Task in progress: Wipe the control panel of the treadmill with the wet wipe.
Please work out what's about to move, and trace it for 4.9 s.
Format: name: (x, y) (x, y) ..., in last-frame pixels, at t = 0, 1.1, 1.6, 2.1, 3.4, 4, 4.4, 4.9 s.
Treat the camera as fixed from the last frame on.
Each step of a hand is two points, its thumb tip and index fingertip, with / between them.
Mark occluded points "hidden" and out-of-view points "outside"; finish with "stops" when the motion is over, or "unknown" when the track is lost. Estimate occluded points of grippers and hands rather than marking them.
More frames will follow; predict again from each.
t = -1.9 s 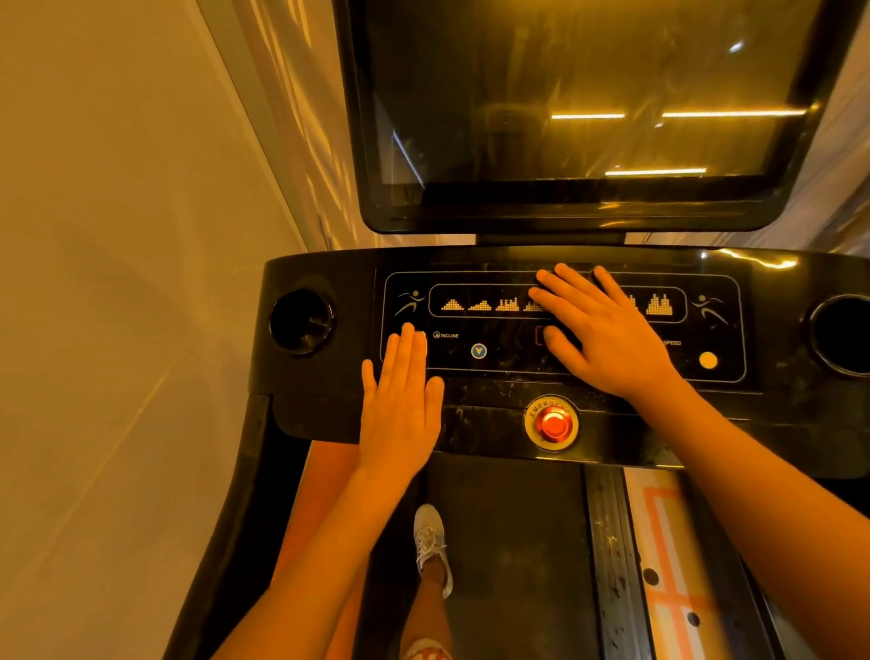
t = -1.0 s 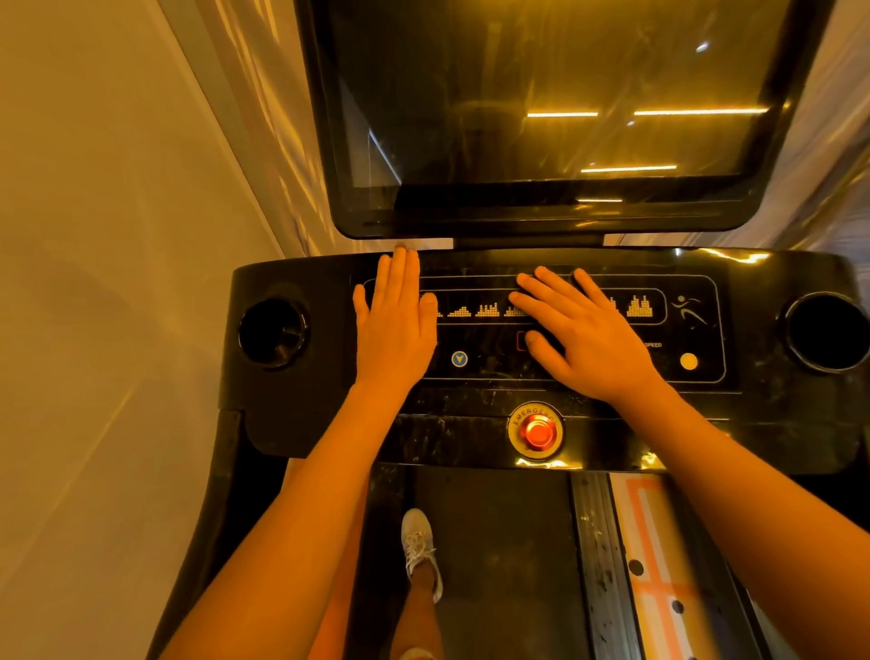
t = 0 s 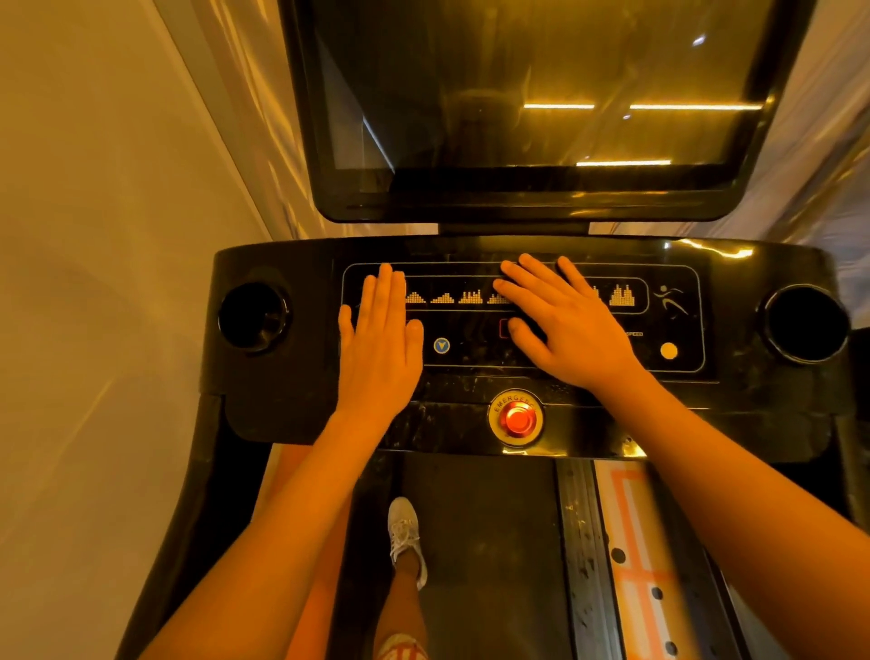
small white wet wipe: (393, 284) (393, 391) (397, 399) hidden hidden hidden hidden hidden
left hand: (410, 317)/(392, 273) (411, 428)/(392, 382) (417, 436)/(396, 390) (422, 298)/(401, 256) (435, 319)/(417, 275) (430, 342)/(412, 296) (431, 359)/(408, 314) (435, 402)/(410, 354)

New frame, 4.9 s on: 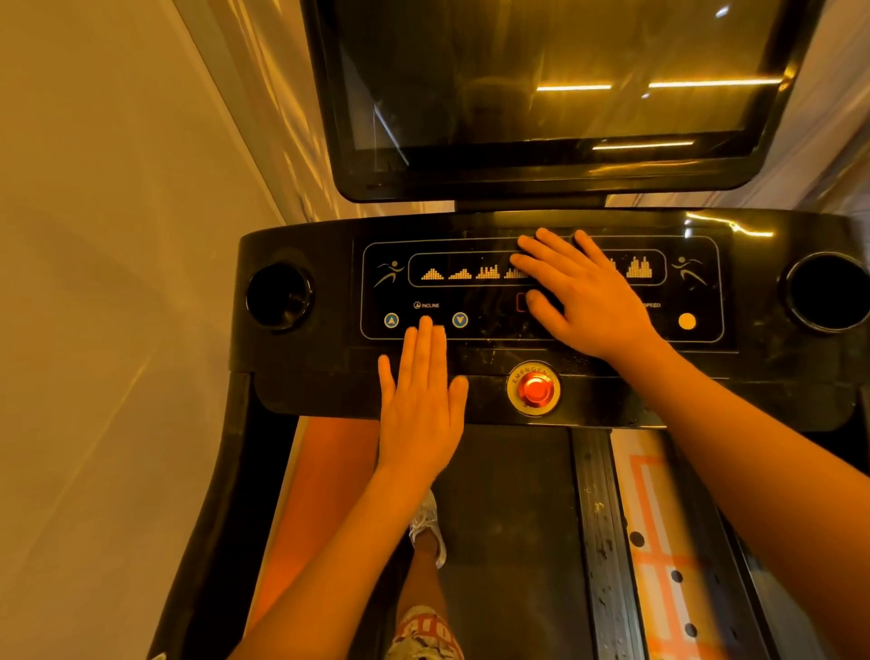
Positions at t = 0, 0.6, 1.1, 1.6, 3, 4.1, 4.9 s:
small white wet wipe: hidden hidden hidden hidden (455, 266) (455, 310) (453, 363)
left hand: (454, 374)/(430, 329) (464, 389)/(440, 344) (467, 393)/(443, 349) (474, 263)/(454, 222) (481, 305)/(461, 259) (479, 351)/(463, 303) (498, 409)/(463, 358)

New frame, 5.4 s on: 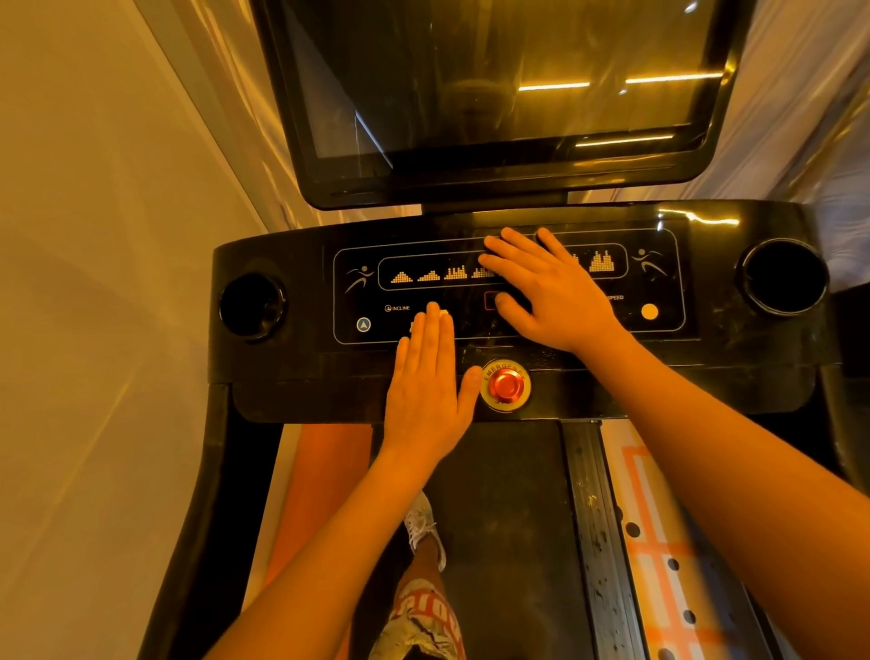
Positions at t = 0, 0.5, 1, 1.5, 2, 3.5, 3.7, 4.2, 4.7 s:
small white wet wipe: (430, 323) (440, 240) (442, 228) (441, 256) (441, 255) (451, 315) (451, 315) (456, 281) (454, 257)
left hand: (475, 366)/(441, 316) (477, 282)/(454, 235) (469, 265)/(452, 221) (465, 296)/(447, 251) (469, 294)/(451, 248) (481, 353)/(460, 307) (481, 354)/(460, 307) (483, 321)/(467, 275) (486, 291)/(463, 250)
right hand: (496, 291)/(483, 251) (498, 289)/(485, 253) (498, 289)/(485, 254) (499, 290)/(484, 256) (500, 288)/(486, 253) (501, 288)/(485, 255) (527, 285)/(510, 247) (637, 274)/(640, 225) (637, 275)/(640, 227)

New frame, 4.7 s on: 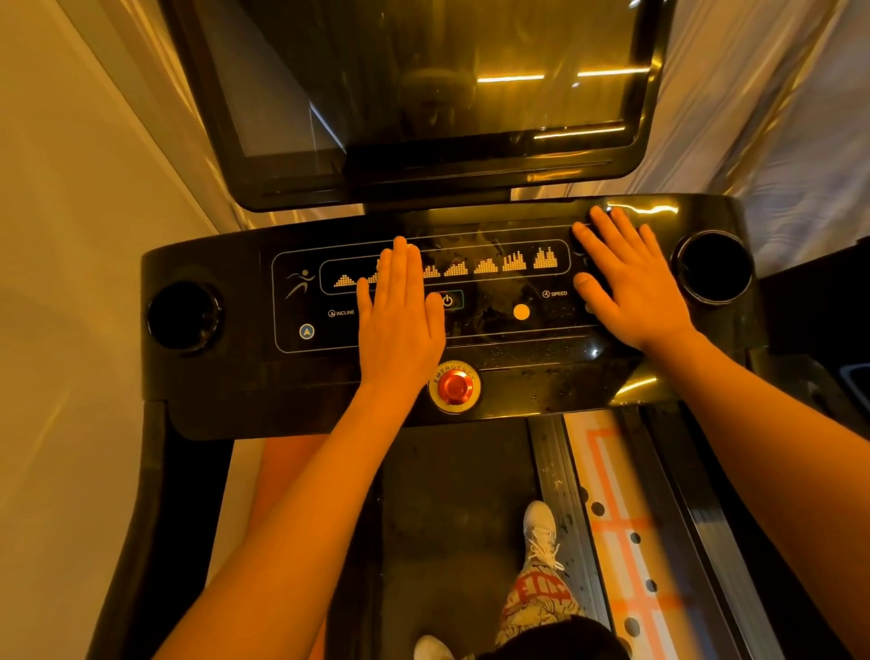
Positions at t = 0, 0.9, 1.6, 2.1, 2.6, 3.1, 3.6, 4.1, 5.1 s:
small white wet wipe: (397, 257) (395, 274) (405, 325) (409, 329) (413, 310) (419, 226) (432, 243) (418, 236) (411, 272)
left hand: (430, 292)/(407, 250) (429, 310)/(409, 264) (441, 364)/(417, 316) (454, 365)/(419, 318) (458, 343)/(422, 301) (460, 254)/(431, 215) (474, 274)/(446, 233) (463, 261)/(429, 223) (435, 313)/(419, 265)

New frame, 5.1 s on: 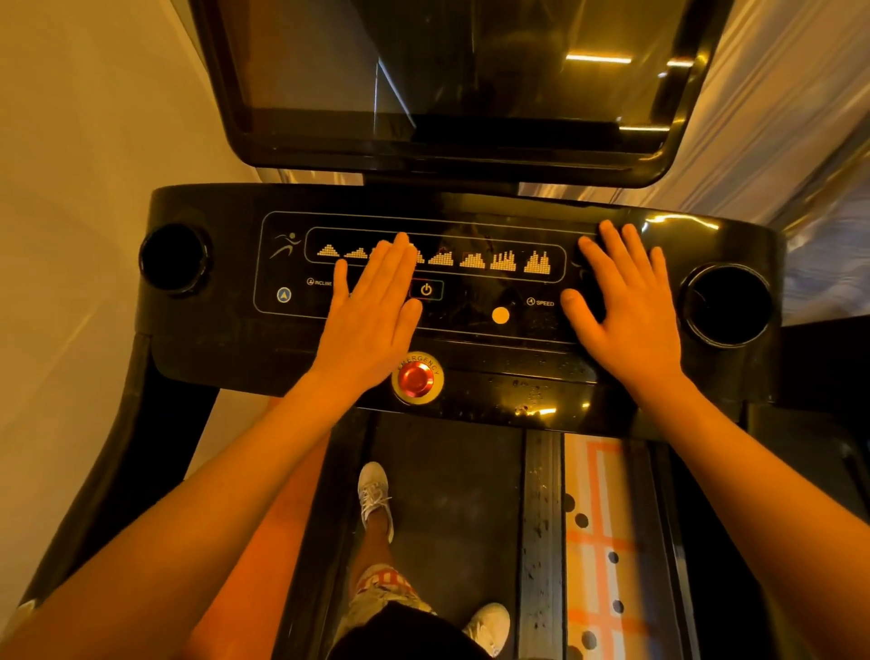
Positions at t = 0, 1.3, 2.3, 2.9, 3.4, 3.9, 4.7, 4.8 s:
small white wet wipe: (394, 253) (392, 306) (428, 224) (427, 210) (432, 238) (443, 290) (457, 335) (458, 350)
left hand: (411, 300)/(405, 248) (416, 348)/(408, 297) (463, 259)/(444, 210) (464, 247)/(443, 197) (472, 275)/(447, 225) (488, 332)/(453, 279) (497, 391)/(468, 329) (494, 410)/(467, 346)

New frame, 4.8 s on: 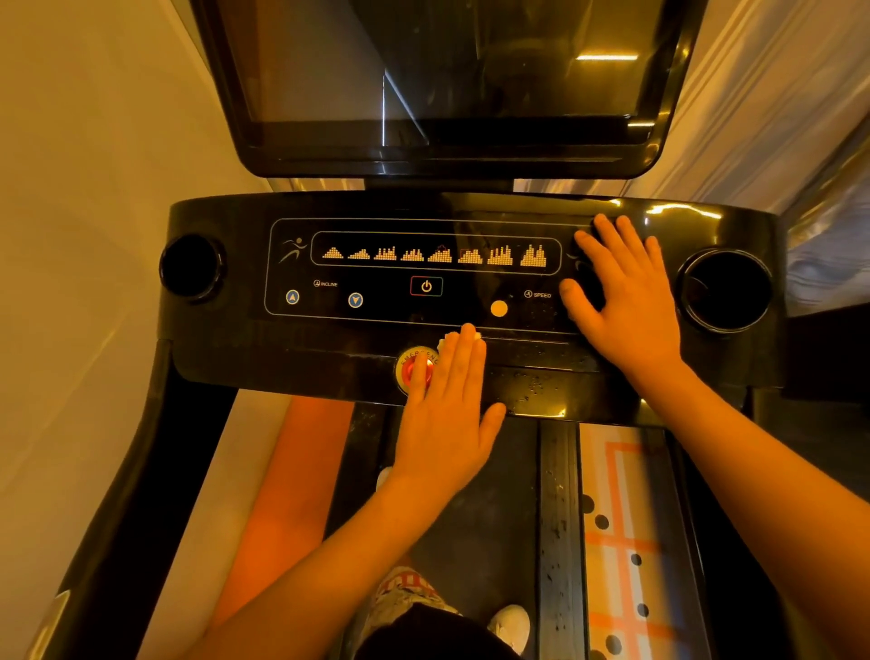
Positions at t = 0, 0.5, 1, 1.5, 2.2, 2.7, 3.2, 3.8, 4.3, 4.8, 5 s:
small white wet wipe: (459, 344) (458, 360) (464, 349) (451, 248) (465, 215) (465, 246) (462, 271) (470, 286) (477, 284) (480, 231) (480, 223)
left hand: (496, 401)/(467, 340) (495, 414)/(465, 355) (507, 404)/(472, 346) (492, 293)/(462, 242) (498, 260)/(481, 206) (496, 290)/(479, 235) (496, 314)/(475, 262) (513, 333)/(485, 277) (522, 329)/(491, 276) (522, 273)/(496, 220) (520, 260)/(495, 211)

